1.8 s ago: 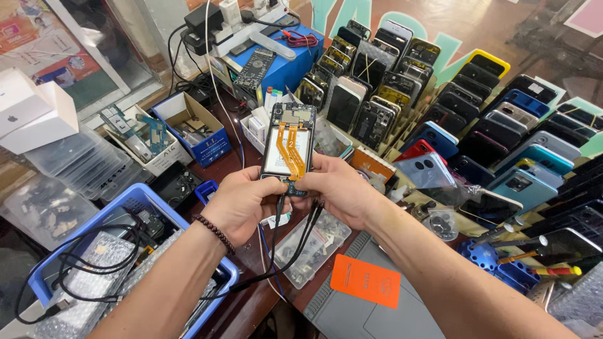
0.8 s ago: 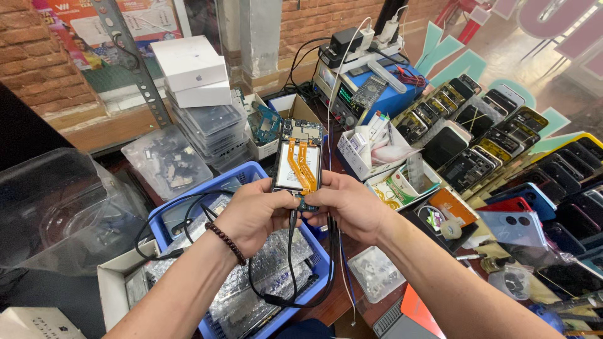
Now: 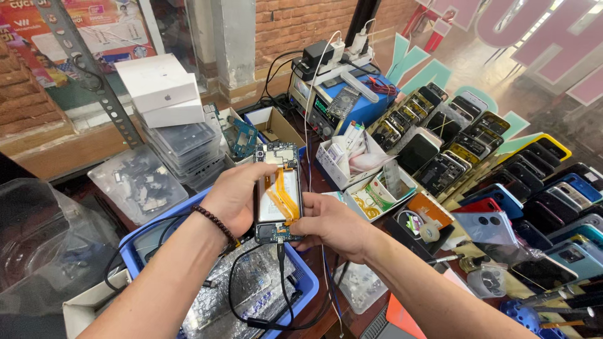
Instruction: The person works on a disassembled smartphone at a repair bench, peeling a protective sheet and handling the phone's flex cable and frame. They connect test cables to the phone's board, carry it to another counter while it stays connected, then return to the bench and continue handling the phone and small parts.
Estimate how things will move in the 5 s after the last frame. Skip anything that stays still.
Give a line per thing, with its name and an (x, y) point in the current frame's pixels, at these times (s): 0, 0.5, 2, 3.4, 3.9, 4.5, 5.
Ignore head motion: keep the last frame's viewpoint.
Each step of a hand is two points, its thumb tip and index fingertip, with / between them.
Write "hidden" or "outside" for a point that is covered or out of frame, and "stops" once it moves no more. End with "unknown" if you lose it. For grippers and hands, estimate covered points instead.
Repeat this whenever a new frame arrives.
disassembled smartphone with orange flex cables: (278, 193) (286, 202) (282, 205) (238, 165) (232, 166) stops
black multi-head charging cable: (264, 322) (261, 319) (255, 322) (267, 281) (267, 276) (281, 294) (276, 292)
left hand: (271, 167)/(275, 167) (282, 175)/(288, 176) (277, 180)/(282, 179) (266, 189)/(265, 185) (259, 188)/(259, 185) stops
right hand: (289, 228)/(279, 213) (290, 174)/(286, 174) (282, 178)/(282, 178) (278, 206)/(288, 206) (275, 204)/(279, 194) (280, 190)/(277, 206) (276, 191)/(276, 208)

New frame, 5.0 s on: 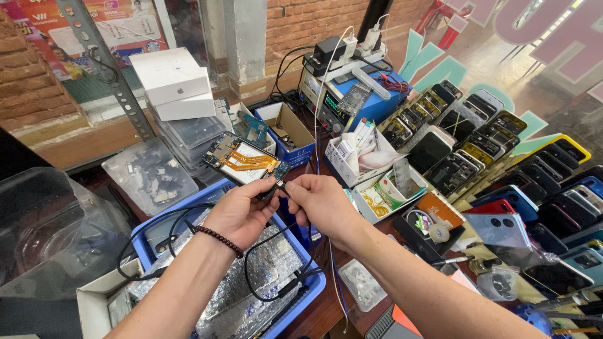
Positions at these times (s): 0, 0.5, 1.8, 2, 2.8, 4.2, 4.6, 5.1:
disassembled smartphone with orange flex cables: (245, 162) (248, 158) (260, 169) (262, 170) (267, 168) (269, 169) (265, 167) (263, 167)
black multi-head charging cable: (287, 287) (301, 292) stops
left hand: (268, 179)/(269, 180) (271, 182)/(272, 179) (283, 201)/(283, 190) (282, 200)/(281, 188) (285, 192)/(286, 186) (284, 195)/(290, 189) (283, 193)/(287, 187) (281, 193)/(284, 187)
right hand: (289, 185)/(288, 202) (290, 187)/(289, 204) (292, 189)/(292, 187) (293, 188)/(294, 187) (293, 188)/(294, 190) stops

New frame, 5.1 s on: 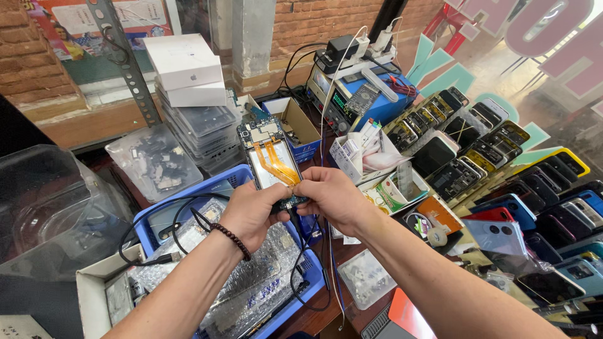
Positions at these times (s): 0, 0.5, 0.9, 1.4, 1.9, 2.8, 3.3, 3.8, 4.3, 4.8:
disassembled smartphone with orange flex cables: (271, 162) (270, 165) (270, 167) (271, 165) (270, 166) (264, 162) (247, 163) (267, 150) (292, 174) (287, 174)
black multi-head charging cable: (300, 286) (299, 287) (300, 287) (301, 287) (300, 287) (294, 287) (261, 281) (264, 287) stops
left hand: (288, 188)/(291, 183) (286, 190)/(289, 182) (286, 191)/(288, 183) (288, 192)/(288, 183) (288, 194)/(288, 184) (246, 140)/(240, 131) (225, 145)/(265, 141) (282, 159)/(266, 132) (299, 178)/(278, 144) (285, 195)/(287, 191)
right hand: (295, 187)/(297, 187) (296, 187)/(297, 188) (296, 188)/(296, 188) (303, 177)/(297, 183) (302, 178)/(296, 184) (278, 187)/(276, 186) (304, 155)/(282, 173) (302, 155)/(279, 172) (306, 162)/(287, 167) (301, 157)/(283, 164)

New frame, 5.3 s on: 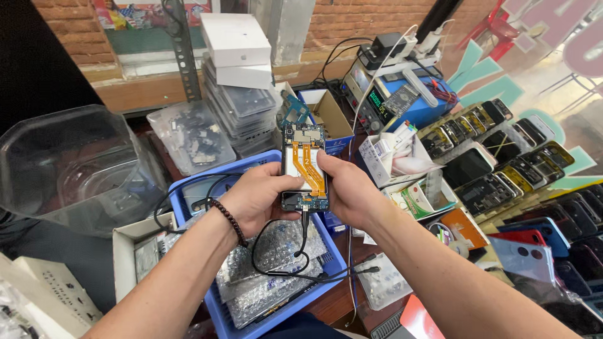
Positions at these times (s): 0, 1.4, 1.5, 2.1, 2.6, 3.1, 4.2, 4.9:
disassembled smartphone with orange flex cables: (304, 168) (290, 155) (290, 154) (283, 146) (280, 140) (303, 147) outside outside
black multi-head charging cable: (280, 273) (298, 282) (301, 280) (310, 278) (311, 281) (318, 286) hidden hidden
left hand: (301, 180)/(304, 175) (284, 177)/(299, 160) (289, 175)/(299, 163) (306, 177)/(297, 159) (304, 170)/(291, 153) (323, 182)/(315, 160) outside unknown
right hand: (320, 152)/(300, 155) (322, 161)/(307, 169) (323, 163)/(308, 169) (322, 171)/(315, 181) (310, 190)/(310, 193) (354, 185)/(364, 173) outside unknown

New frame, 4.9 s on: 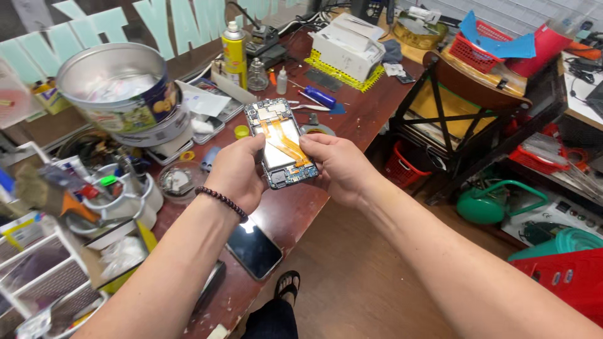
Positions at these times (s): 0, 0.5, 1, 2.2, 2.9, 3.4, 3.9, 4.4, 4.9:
disassembled smartphone with orange flex cables: (281, 143) (309, 118) (334, 72) (308, 57) (297, 68) (297, 68) hidden hidden hidden
left hand: (259, 136)/(275, 136) (306, 96)/(313, 98) (352, 53)/(353, 51) (331, 32)/(330, 33) (363, 10)/(362, 19) (490, 19)/(490, 27) outside outside outside
right hand: (303, 140)/(293, 141) (339, 101)/(329, 103) (380, 50)/(370, 57) (345, 43)/(344, 40) (389, 16)/(373, 30) (515, 7)/(487, 17) outside outside outside

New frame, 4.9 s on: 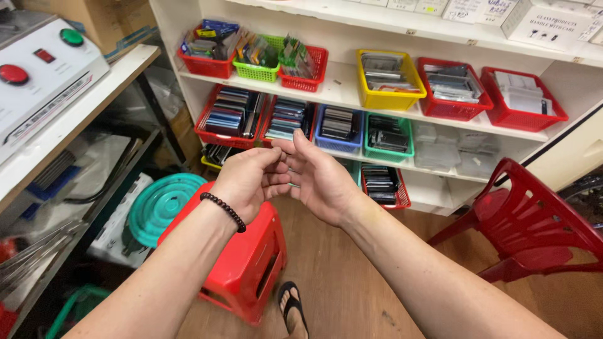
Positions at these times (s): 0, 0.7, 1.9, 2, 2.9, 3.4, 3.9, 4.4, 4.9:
red plastic basket of packaged parts: (207, 50) (207, 50) (203, 55) (203, 59) (191, 76) (198, 112) (178, 199) outside hidden
left hand: (275, 151)/(280, 157) (263, 68)/(266, 72) (214, 71)/(213, 77) (217, 76)/(217, 79) (198, 113)/(201, 111) (216, 154)/(208, 153) (230, 252)/(216, 257) outside outside
right hand: (300, 132)/(268, 146) (278, 43)/(258, 63) (237, 41)/(231, 59) (236, 45)/(230, 63) (219, 69)/(225, 88) (220, 118)/(213, 124) (186, 190)/(173, 204) outside outside

